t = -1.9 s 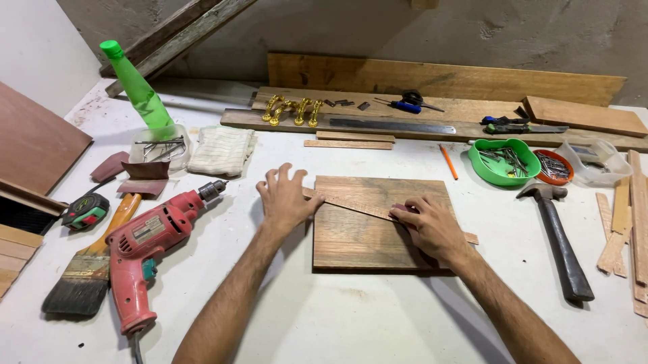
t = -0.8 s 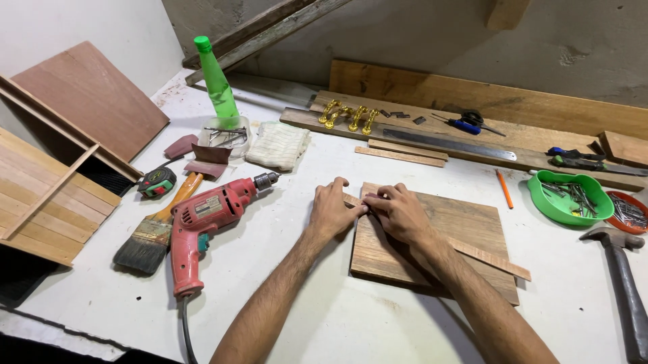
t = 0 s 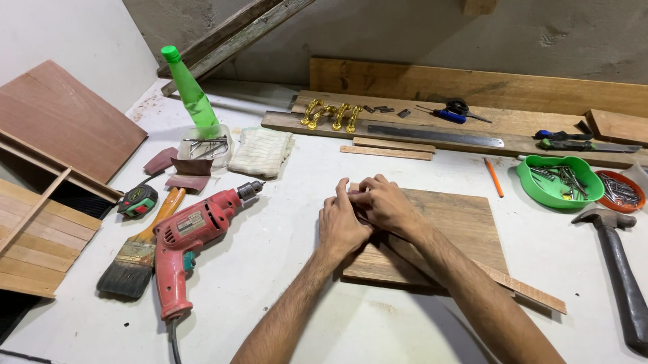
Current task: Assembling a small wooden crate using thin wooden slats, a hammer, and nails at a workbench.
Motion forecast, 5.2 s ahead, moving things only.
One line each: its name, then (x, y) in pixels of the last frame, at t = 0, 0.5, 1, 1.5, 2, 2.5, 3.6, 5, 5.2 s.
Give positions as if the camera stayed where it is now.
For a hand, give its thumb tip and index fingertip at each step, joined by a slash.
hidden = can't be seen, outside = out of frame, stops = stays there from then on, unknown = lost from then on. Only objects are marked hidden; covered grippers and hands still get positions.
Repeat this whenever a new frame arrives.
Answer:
thin wooden slat: (448, 253) (445, 253) (446, 254) (442, 239) (443, 239) (438, 209) (442, 218) (453, 224) (452, 224)
folded maroon sandpaper: (359, 198) (366, 206) (367, 210) (367, 213) (371, 212) (357, 206) (405, 219) (399, 221) (410, 226)
left hand: (370, 228)/(343, 179) (372, 227)/(337, 182) (361, 229)/(337, 184) (367, 228)/(342, 185) (341, 214)/(341, 201) (346, 215)/(344, 207) (358, 219)/(348, 212) (372, 222)/(367, 215) (368, 220)/(367, 217)
right hand: (357, 211)/(350, 199) (375, 220)/(359, 208) (357, 216)/(345, 206) (380, 224)/(360, 217) (378, 219)/(362, 216) (367, 218)/(347, 211) (414, 231)/(394, 218) (410, 236)/(388, 216) (418, 241)/(398, 223)

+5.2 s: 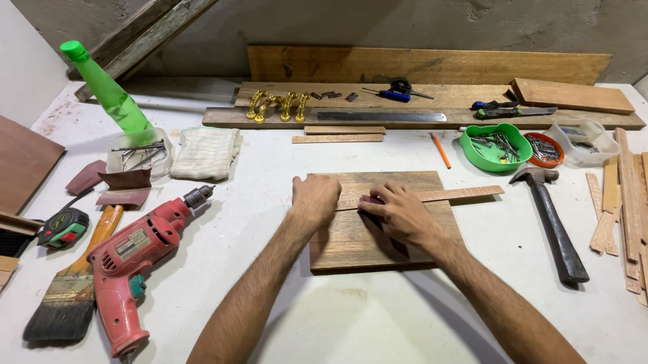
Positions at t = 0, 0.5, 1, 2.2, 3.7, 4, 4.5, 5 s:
thin wooden slat: (411, 198) (412, 199) (413, 201) (386, 188) (374, 208) (378, 207) stops
folded maroon sandpaper: (372, 205) (354, 202) (395, 199) (364, 198) (413, 201) (403, 201) stops
left hand: (330, 206)/(329, 202) (330, 209)/(328, 202) (334, 211)/(332, 204) (339, 213)/(345, 203) (378, 200)/(372, 202) (377, 208)/(374, 205) stops
right hand: (381, 219)/(359, 205) (363, 215)/(343, 199) (401, 209)/(383, 200) (362, 209)/(360, 199) (411, 208)/(407, 197) (406, 210)/(400, 198) (406, 209)/(398, 196) (395, 215)/(395, 198)

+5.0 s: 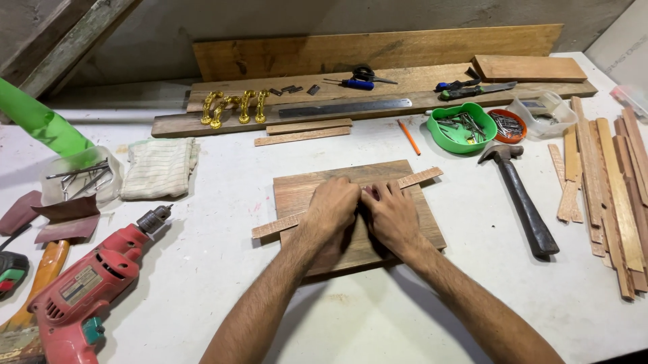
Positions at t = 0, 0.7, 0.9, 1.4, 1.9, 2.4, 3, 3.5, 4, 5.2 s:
thin wooden slat: (351, 201) (317, 223) (321, 221) (322, 223) (319, 227) (319, 227) (315, 221) (310, 218) (312, 217) (325, 216)
folded maroon sandpaper: (370, 194) (368, 191) (382, 181) (398, 176) (406, 182) (410, 186) (416, 181) (382, 198) (371, 200) (355, 208)
left hand: (347, 206)/(346, 200) (321, 222)/(317, 216) (321, 234)/(317, 219) (332, 232)/(340, 218) (336, 238)/(344, 217) (342, 225)/(344, 219) (329, 215)/(328, 204) (318, 211)/(323, 212) (321, 214)/(324, 213) (314, 210)/(320, 199)
right hand: (365, 207)/(363, 190) (365, 200)/(362, 190) (384, 186)/(378, 179) (394, 182)/(390, 176) (403, 186)/(402, 180) (408, 194)/(404, 186) (414, 182)/(411, 171) (391, 204)/(374, 199) (383, 205)/(364, 202) (357, 214)/(352, 202)

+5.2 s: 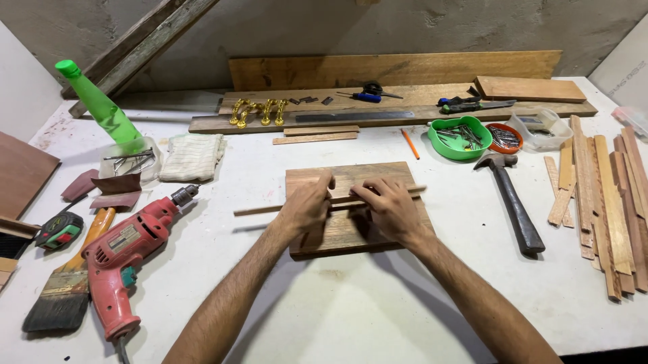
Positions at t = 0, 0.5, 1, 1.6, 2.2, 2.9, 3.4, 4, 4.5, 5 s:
folded maroon sandpaper: (358, 194) (336, 197) (381, 203) (440, 205) (398, 192) (350, 199) (409, 186) (368, 192) (331, 220) (304, 195)
left hand: (323, 198)/(329, 188) (322, 201)/(324, 194) (331, 206)/(333, 203) (331, 210)/(336, 201) (339, 209)/(340, 204) (342, 210)/(340, 199) (335, 210)/(342, 202) (322, 199)/(311, 190) (300, 196)/(303, 192) (293, 194)/(298, 175)
right hand: (360, 199)/(356, 189) (347, 207)/(334, 197) (389, 212)/(375, 205) (447, 212)/(434, 203) (405, 199)/(395, 192) (369, 212)/(347, 203) (414, 190)/(406, 184) (372, 195)/(365, 188) (336, 219)/(326, 216) (310, 195)/(301, 192)

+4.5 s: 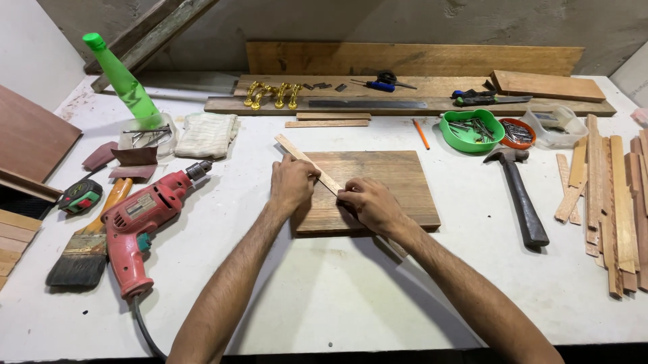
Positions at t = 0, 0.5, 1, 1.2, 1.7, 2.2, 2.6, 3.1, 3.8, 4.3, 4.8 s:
thin wooden slat: (334, 188) (335, 188) (334, 185) (334, 185) (338, 190) (344, 194) (335, 193) (325, 190) (285, 195) (289, 189) (378, 180)
folded maroon sandpaper: (345, 200) (320, 178) (329, 183) (346, 194) (392, 218) (425, 229) (392, 210) (336, 191) (265, 169) (272, 169) (272, 169)
left hand: (314, 177)/(317, 174) (308, 176)/(314, 156) (316, 181)/(315, 171) (339, 187)/(315, 173) (354, 200)/(319, 187) (359, 199)/(323, 186) (313, 197)/(314, 190) (315, 194)/(310, 183) (277, 202)/(274, 190) (279, 195)/(275, 190) (359, 191)/(357, 178)
right hand: (349, 201)/(339, 197) (324, 177)/(315, 174) (346, 183)/(325, 183) (366, 196)/(343, 196) (403, 226)/(390, 221) (435, 232)/(422, 230) (399, 216)/(387, 209) (342, 193)/(330, 187) (267, 168)/(262, 165) (308, 177)/(305, 173) (395, 186)/(392, 176)

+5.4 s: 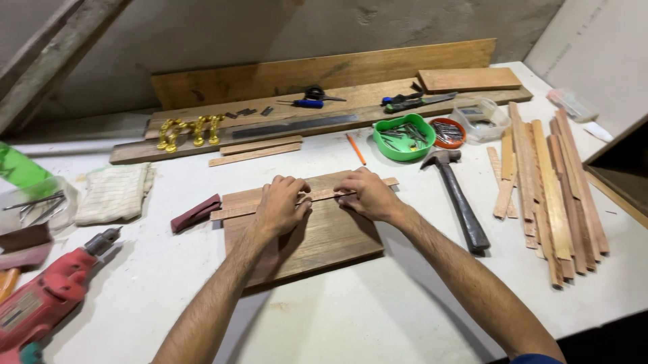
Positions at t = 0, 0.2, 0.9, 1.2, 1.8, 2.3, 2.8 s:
thin wooden slat: (310, 197) (305, 200) (322, 202) (322, 202) (322, 202) (322, 202) (293, 184)
left hand: (312, 205)/(307, 194) (346, 206)/(345, 194) (510, 231)/(513, 221) (534, 240)/(537, 226) (536, 246)/(551, 228) (461, 214)/(468, 199) (333, 182)/(326, 177)
right hand: (339, 202)/(338, 191) (372, 208)/(369, 197) (563, 221)/(577, 214) (563, 223)/(584, 217) (566, 222)/(585, 215) (490, 197)/(494, 183) (365, 181)/(367, 177)

